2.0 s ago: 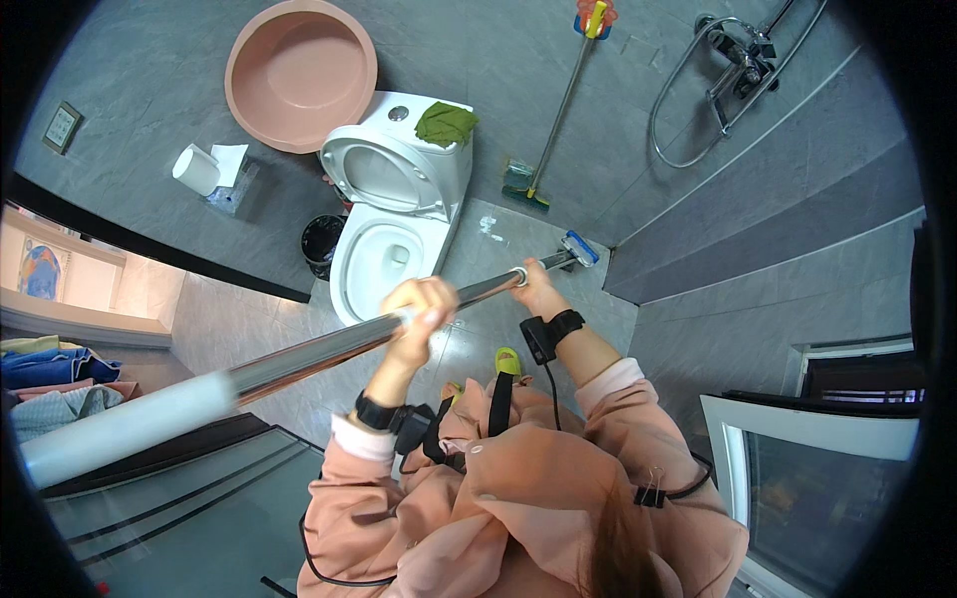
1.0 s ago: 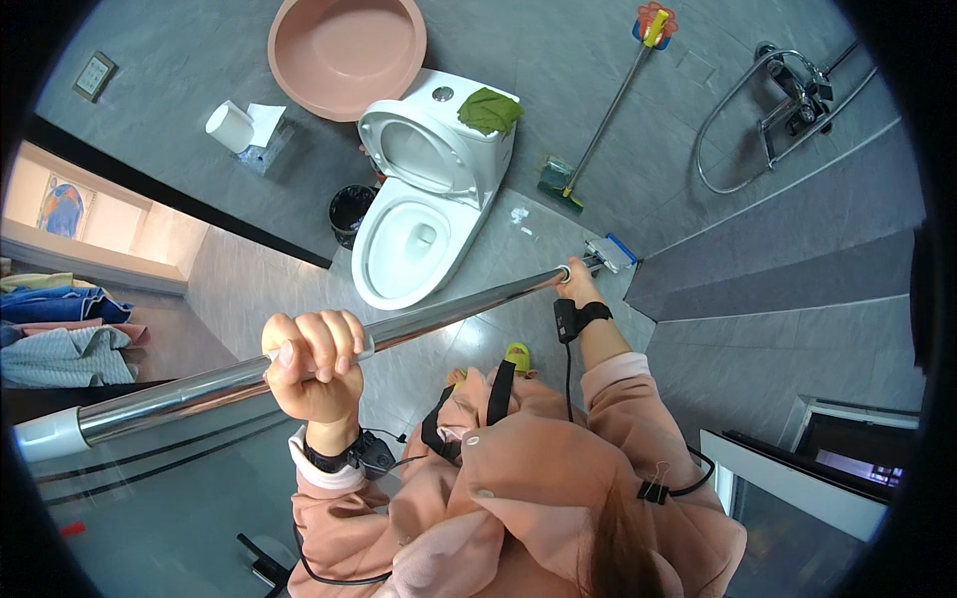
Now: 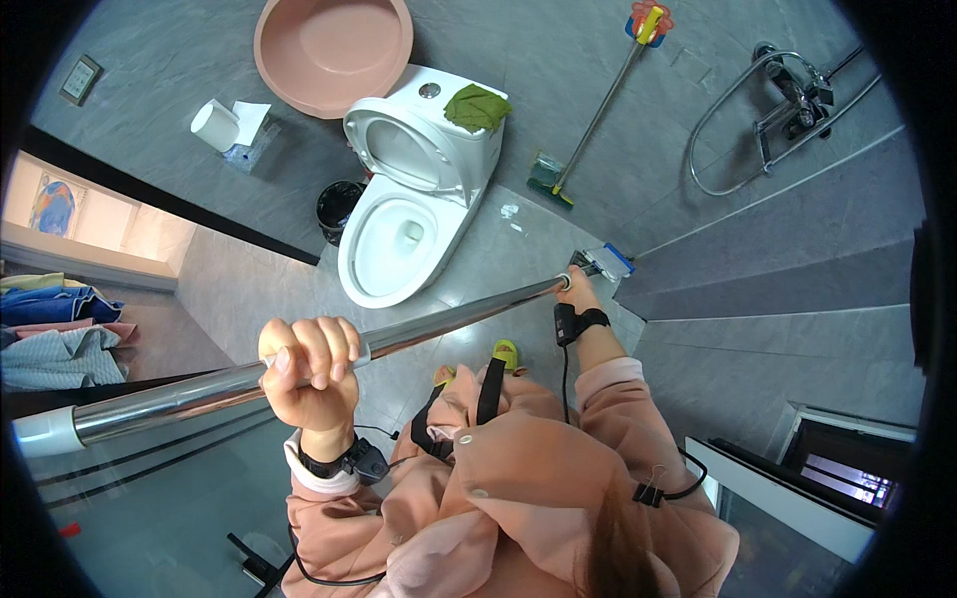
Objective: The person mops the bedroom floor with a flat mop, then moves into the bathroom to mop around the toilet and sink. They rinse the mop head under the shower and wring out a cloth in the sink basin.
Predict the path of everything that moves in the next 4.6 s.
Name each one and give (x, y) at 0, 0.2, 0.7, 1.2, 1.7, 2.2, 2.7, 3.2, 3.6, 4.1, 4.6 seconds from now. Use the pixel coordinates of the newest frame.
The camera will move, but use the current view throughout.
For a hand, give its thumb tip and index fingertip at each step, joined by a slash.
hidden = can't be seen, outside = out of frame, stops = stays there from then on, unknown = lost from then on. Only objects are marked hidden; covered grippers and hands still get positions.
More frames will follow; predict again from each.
flat mop with steel and white handle: (486, 306) (487, 308) (491, 305) (495, 247) (424, 210) (511, 225) (507, 343) (476, 348) (522, 357) (383, 359) (299, 400)
left hand: (279, 347)/(296, 370) (282, 350)/(299, 373) (312, 350)/(320, 365) (527, 236)/(515, 247) (454, 174)/(455, 204) (570, 191)/(537, 205) (551, 315)/(527, 309) (527, 319)/(515, 311) (558, 346)/(551, 338) (409, 349)/(407, 346) (338, 384)/(331, 374)
right hand: (565, 264)/(562, 269) (566, 266)/(562, 271) (567, 266)/(563, 271) (519, 236)/(506, 243) (537, 139)/(520, 101) outside unknown

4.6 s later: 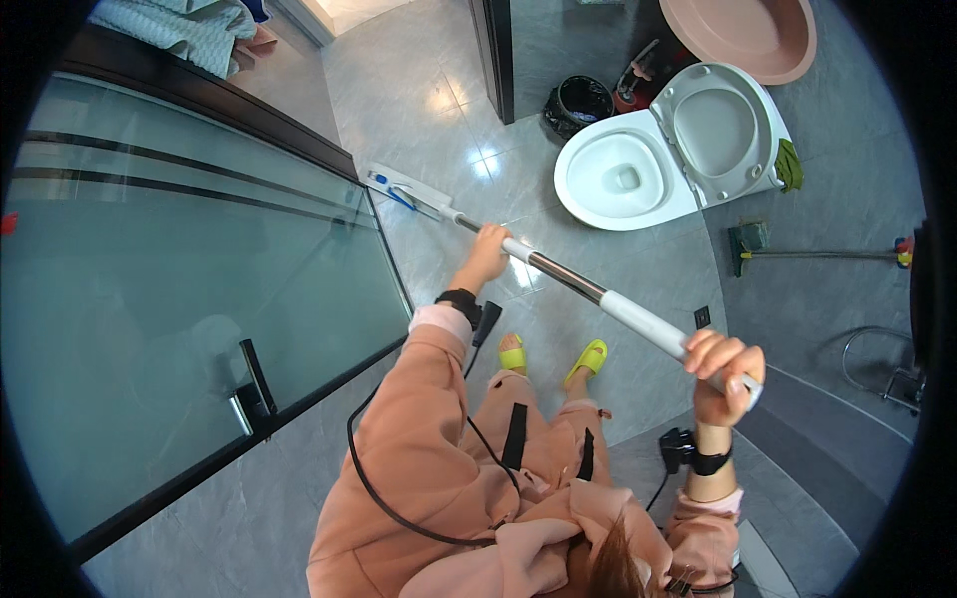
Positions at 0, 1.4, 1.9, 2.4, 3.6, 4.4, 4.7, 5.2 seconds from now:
flat mop with steel and white handle: (516, 248) (819, 352) (804, 331) (793, 412) (626, 535) (620, 542) (544, 568) (637, 549)
left hand: (507, 253)/(511, 238) (767, 356)/(760, 343) (740, 333)/(739, 324) (734, 410)/(731, 397) (595, 475)/(597, 485) (584, 485)/(588, 489) (509, 513)/(511, 519) (603, 489)/(609, 497)

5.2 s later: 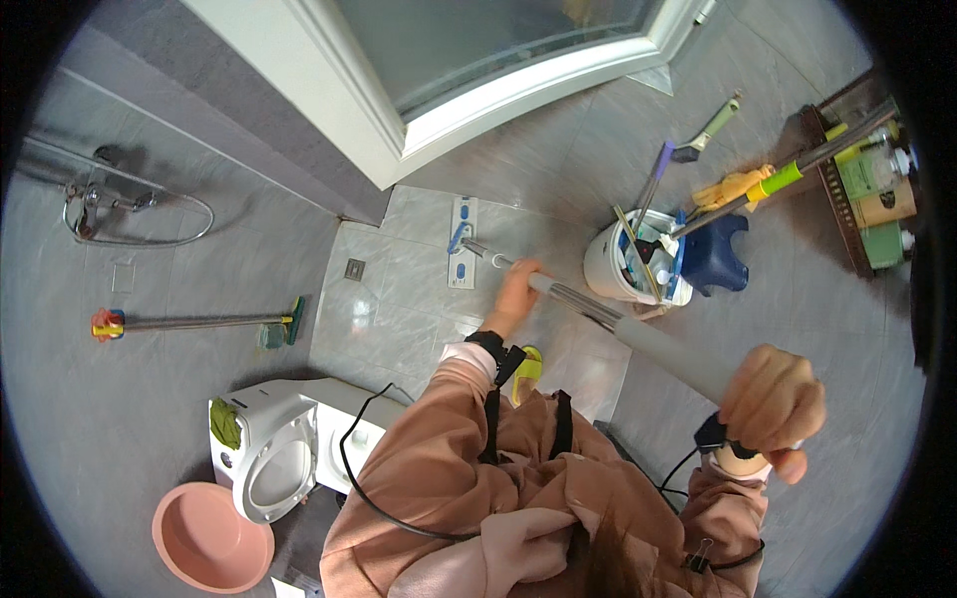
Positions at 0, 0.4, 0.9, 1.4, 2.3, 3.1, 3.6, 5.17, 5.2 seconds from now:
flat mop with steel and white handle: (550, 286) (461, 273) (420, 291) (338, 297) (291, 424) (286, 464) (285, 457) (241, 317) (239, 308)
left hand: (542, 282)/(541, 272) (478, 255)/(466, 260) (437, 283)/(433, 277) (366, 286)/(356, 277) (198, 544)/(209, 531) (231, 512)/(249, 516) (230, 493)/(249, 498) (146, 287)/(149, 288) (151, 277)/(151, 277)
right hand: (783, 467)/(767, 444) (652, 451)/(646, 415) (637, 327)/(587, 311) (274, 364)/(268, 303) (314, 364)/(313, 372) (288, 420)/(290, 427) (290, 412)/(293, 416) (310, 284)/(302, 295) (307, 276)/(298, 288)

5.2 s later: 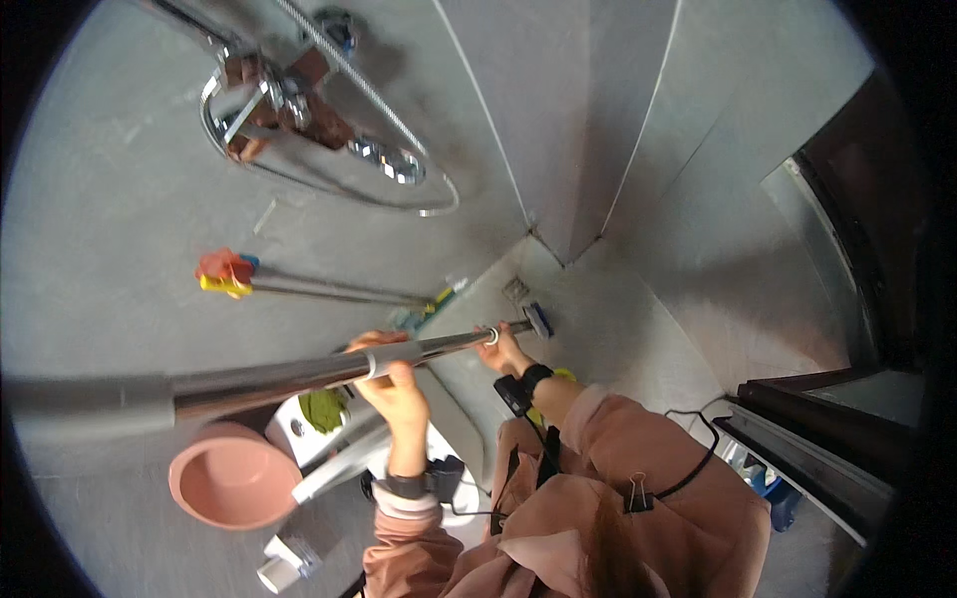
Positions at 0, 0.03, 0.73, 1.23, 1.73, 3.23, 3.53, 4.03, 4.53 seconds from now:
flat mop with steel and white handle: (426, 348) (429, 338) (473, 79) (460, 65) stops
left hand: (369, 365)/(362, 342) (385, 351)/(370, 326) (495, 70)/(476, 74) (494, 79)/(439, 71) (770, 415)/(809, 379) (718, 570)/(769, 549) (731, 528)/(775, 494) (768, 381)/(784, 336) (735, 341)/(741, 310)
right hand: (500, 324)/(485, 329) (504, 316)/(486, 321) (625, 239)/(623, 231) (819, 470)/(838, 528) (786, 484)/(824, 501) (734, 594)/(762, 573) (748, 545)/(779, 548) (790, 392)/(836, 427) (804, 316)/(860, 354)

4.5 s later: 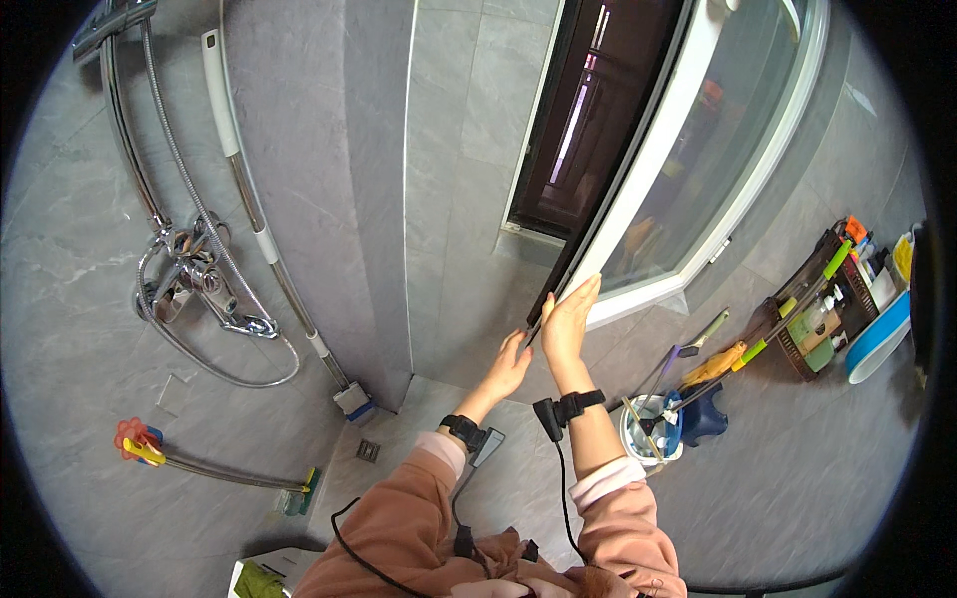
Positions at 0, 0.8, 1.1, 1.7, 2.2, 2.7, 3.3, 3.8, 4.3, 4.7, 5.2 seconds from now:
white-framed window sash: (703, 157) (692, 169) (675, 241) (700, 339) (722, 360) hidden hidden hidden hidden hidden hidden
green cloth: (262, 580) (262, 580) (262, 580) (262, 580) (262, 580) (257, 587) (239, 589) outside hidden hidden hidden
left hand: (530, 348)/(523, 331) (383, 374)/(378, 362) (323, 523)/(328, 514) outside unknown
right hand: (553, 295)/(600, 276) (551, 292)/(595, 269) (554, 311)/(599, 286) (572, 344)/(627, 323) (488, 482)/(509, 456) (280, 597)/(254, 581) (238, 595)/(227, 593) unknown

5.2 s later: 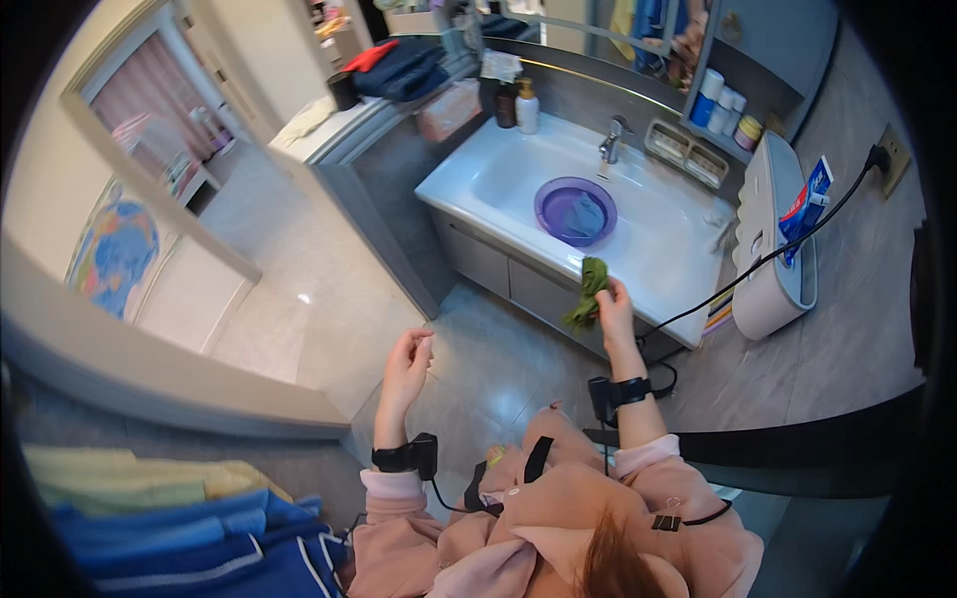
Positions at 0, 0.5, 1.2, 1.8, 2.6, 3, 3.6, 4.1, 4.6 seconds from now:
green cloth: (589, 293) (625, 245) (627, 230) stops
white cloth: (305, 120) (305, 120) (309, 127) (391, 111) (457, 105) (524, 143) (587, 221) (576, 212) (571, 212)
roll of black trash bags: (344, 90) (344, 90) (344, 90) (344, 90) (328, 105) (326, 96) stops
left hand: (428, 342)/(432, 337) (456, 209)/(456, 209) (315, 143)/(312, 143) (362, 101)/(368, 97) (332, 101)/(318, 91) (416, 68)/(404, 49) (567, 214)/(559, 218) (567, 213)/(573, 225) (568, 209)/(575, 218)
right hand: (598, 291)/(600, 277) (633, 232)/(642, 227) (551, 177)/(551, 175) (515, 149)/(509, 140) (469, 99)/(465, 96) (544, 133)/(538, 138) (577, 245)/(577, 232) (572, 215)/(584, 209) (563, 204)/(567, 209)

